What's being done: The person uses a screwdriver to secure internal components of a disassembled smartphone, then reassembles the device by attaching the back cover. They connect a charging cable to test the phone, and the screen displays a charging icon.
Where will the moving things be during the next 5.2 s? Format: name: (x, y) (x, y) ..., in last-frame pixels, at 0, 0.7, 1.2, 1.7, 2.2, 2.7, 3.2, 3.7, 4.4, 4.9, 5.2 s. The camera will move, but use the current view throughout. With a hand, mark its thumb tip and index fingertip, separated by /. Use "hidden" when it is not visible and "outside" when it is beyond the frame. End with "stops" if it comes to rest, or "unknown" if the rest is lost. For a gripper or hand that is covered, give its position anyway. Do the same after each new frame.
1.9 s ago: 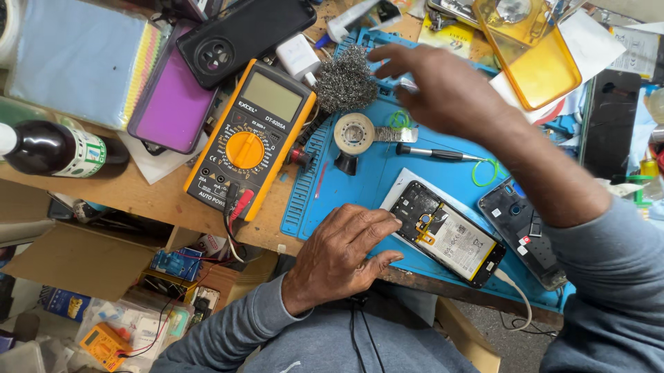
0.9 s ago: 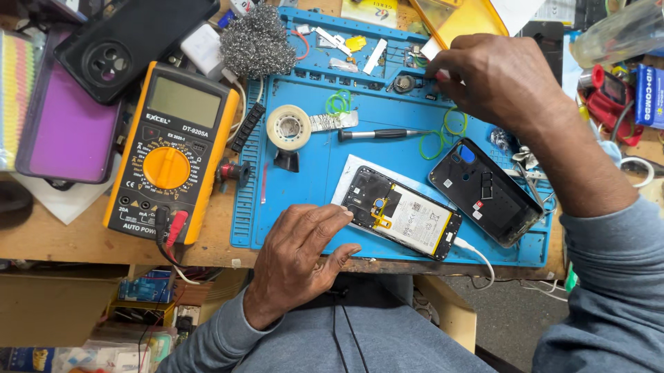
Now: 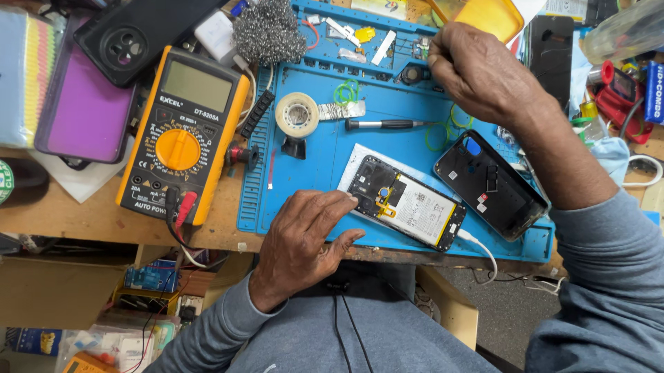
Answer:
black and silver screwdriver: (388, 124) (388, 124) (383, 132) (459, 83) (465, 105) (447, 136) (447, 136) (447, 137) (408, 159) (413, 158) (415, 158)
left hand: (360, 237)/(352, 203) (360, 238)/(354, 203) (360, 236)/(352, 201) (360, 236)/(353, 201) (361, 233)/(353, 196) (374, 215)/(368, 161) (375, 210)/(367, 157) (375, 205)/(375, 153) (373, 228)/(370, 175) (371, 223)/(370, 172) (369, 222)/(371, 172)
right hand: (432, 57)/(440, 54) (430, 92)/(431, 82) (392, 140)/(392, 127) (444, 98)/(474, 75) (456, 122)/(510, 77) (434, 133)/(491, 101) (431, 134)/(489, 102) (433, 133)/(492, 102) (409, 153)/(423, 128) (411, 148)/(429, 128) (412, 148)/(435, 125)

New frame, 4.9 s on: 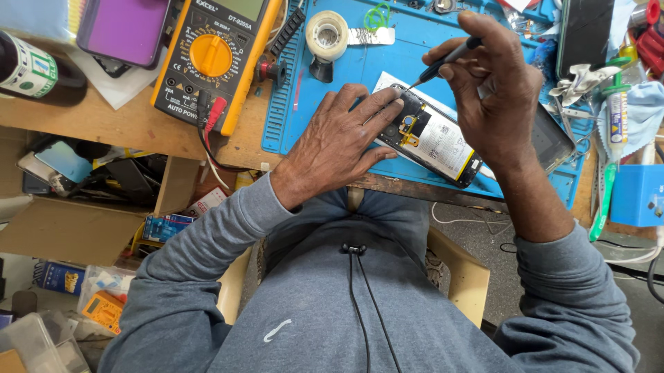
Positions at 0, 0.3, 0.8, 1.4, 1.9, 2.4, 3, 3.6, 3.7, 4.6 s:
black and silver screwdriver: (446, 61) (449, 63) (444, 60) (456, 59) (460, 51) (457, 49) (456, 54) (458, 57) (535, 17) (437, 44)
left hand: (392, 157)/(395, 103) (390, 156)/(396, 102) (391, 156)/(395, 102) (389, 156)/(395, 104) (388, 170)/(397, 122) (387, 170)/(398, 121) (389, 170)/(397, 121) (387, 168)/(395, 120) (389, 168)/(397, 118) (365, 121)/(361, 95)
right hand: (442, 63)/(466, 25) (442, 64)/(473, 21) (427, 68)/(460, 17) (422, 61)/(459, 8) (418, 67)/(455, 20) (412, 71)/(450, 17) (418, 70)/(459, 17) (428, 66)/(465, 12) (464, 35)/(484, 3) (442, 43)/(447, 36)

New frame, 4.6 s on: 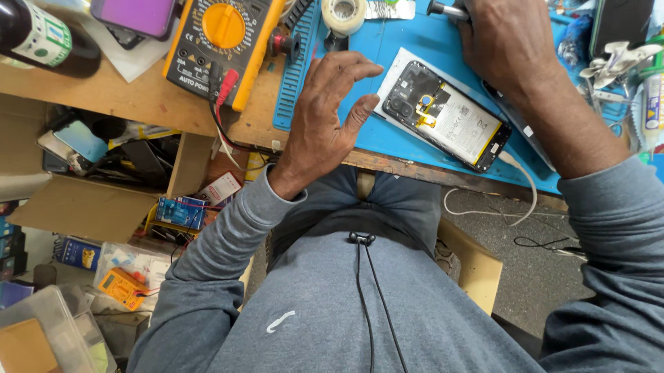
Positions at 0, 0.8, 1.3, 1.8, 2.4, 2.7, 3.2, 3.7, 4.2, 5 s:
phone back cover: (521, 122) (521, 122) (521, 122) (521, 122) (531, 94) (529, 50) (471, 53) outside (367, 18) (328, 86)
black and silver screwdriver: (462, 15) (473, 5) (462, 15) (450, 26) stops
white charging cable: (527, 178) (527, 178) (527, 178) (527, 178) (527, 178) (527, 178) (527, 178) (527, 178) (515, 167) (440, 241)
black SIM tray: (548, 97) (548, 97) (548, 97) (548, 97) (548, 97) (536, 47) (501, 49) (468, 52) (437, 54) (437, 54)
blue plastic pick: hidden hidden (547, 56) (547, 56) (547, 56) outside (528, 23) (530, 46) (533, 66) (533, 66)
left hand: (380, 99)/(378, 71) (359, 80)/(360, 61) (363, 86)/(360, 68) (374, 94)/(369, 72) (460, 84)/(486, 37) (392, 93)/(398, 50) (382, 89)/(386, 48) (470, 1)/outside outside (314, 75)/outside

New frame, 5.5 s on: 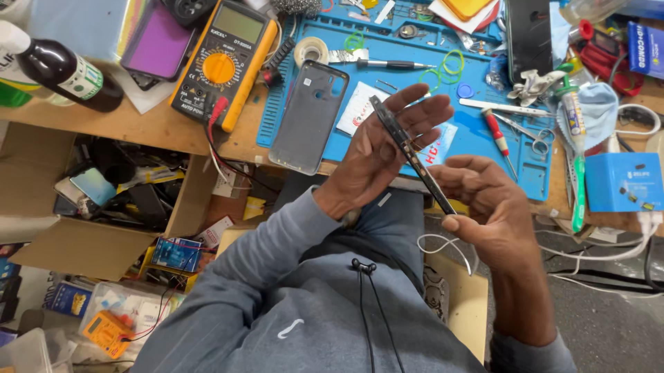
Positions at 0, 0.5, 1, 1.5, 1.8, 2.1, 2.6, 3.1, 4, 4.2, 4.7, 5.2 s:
opened smartphone: (413, 157) (412, 185) (401, 221) (406, 187) (399, 186) (397, 187) (380, 183) (370, 181) (422, 279) (425, 289) (410, 293) (396, 291)
white charging cable: (444, 246) (444, 246) (444, 246) (444, 246) (444, 246) (444, 246) (408, 249) (410, 252) outside outside outside outside
left hand: (387, 144)/(408, 95) (402, 165)/(409, 140) (401, 211)/(409, 184) (392, 167)/(412, 159) (380, 175)/(401, 159) (394, 188)/(399, 161) (370, 175)/(370, 154) (360, 182)/(357, 157) (362, 280)/(375, 292) (365, 300)/(373, 324) (373, 317)/(376, 327) (359, 322)/(362, 329)
right hand: (443, 218)/(451, 161) (450, 199)/(448, 191) (432, 235)/(432, 226) (418, 222)/(422, 201) (412, 221)/(415, 200) (411, 221)/(415, 200) (401, 238)/(402, 221) (399, 232)/(401, 220) (466, 276)/(458, 287) (470, 282)/(459, 296) (452, 288)/(444, 300) (467, 280)/(477, 284)

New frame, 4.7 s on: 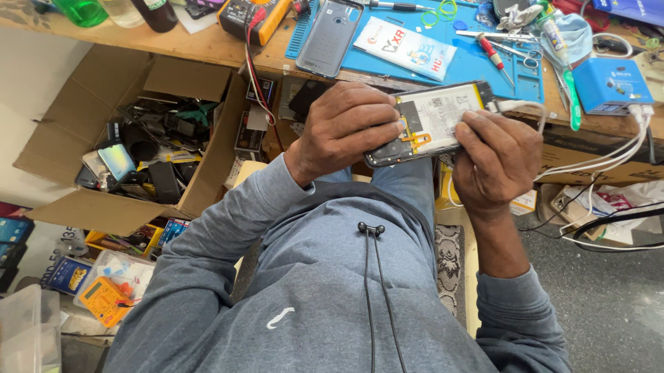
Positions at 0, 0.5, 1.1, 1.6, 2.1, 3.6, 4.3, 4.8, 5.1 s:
opened smartphone: (427, 123) (415, 130) (407, 130) (418, 139) (416, 137) (395, 91) (431, 43) (504, 84) (515, 84)
white charging cable: (527, 104) (460, 188) (460, 168) stops
left hand: (395, 138)/(399, 126) (382, 138)/(386, 128) (374, 137)/(377, 127) (379, 140)/(379, 130) (377, 135)/(378, 122) (384, 106)/(392, 73) (447, 69)/(449, 14) (522, 86)/(533, 50) (530, 85)/(539, 53)
right hand: (466, 127)/(460, 128) (479, 123)/(489, 120) (448, 138)/(448, 124) (451, 140)/(445, 141) (450, 141)/(443, 143) (422, 145)/(443, 110) (438, 126)/(438, 112) (490, 133)/(484, 129) (500, 129)/(491, 128)

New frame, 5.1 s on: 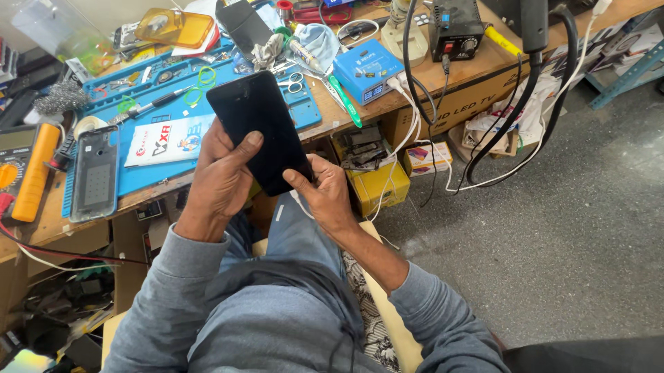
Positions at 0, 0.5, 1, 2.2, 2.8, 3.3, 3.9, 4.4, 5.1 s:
opened smartphone: (260, 133) (253, 137) (252, 141) (199, 128) (210, 137) (222, 135) (122, 129) (252, 174) (182, 135)
white charging cable: (302, 207) (302, 207) (302, 207) (279, 179) (290, 185) (300, 183) (313, 173) (345, 168) hidden
left hand: (260, 134)/(256, 99) (254, 139)/(245, 102) (251, 143)/(242, 105) (207, 138)/(185, 107) (205, 137)/(187, 113) (209, 131)/(199, 110) (88, 126)/(74, 111) (241, 195)/(228, 153) (117, 221)/(109, 190)
right hand: (284, 173)/(285, 171) (278, 177)/(277, 171) (277, 180)/(276, 176) (272, 186)/(277, 166) (273, 185)/(279, 174) (282, 178)/(287, 169) (307, 181)/(310, 161) (276, 191)/(278, 167) (209, 147)/(190, 144)

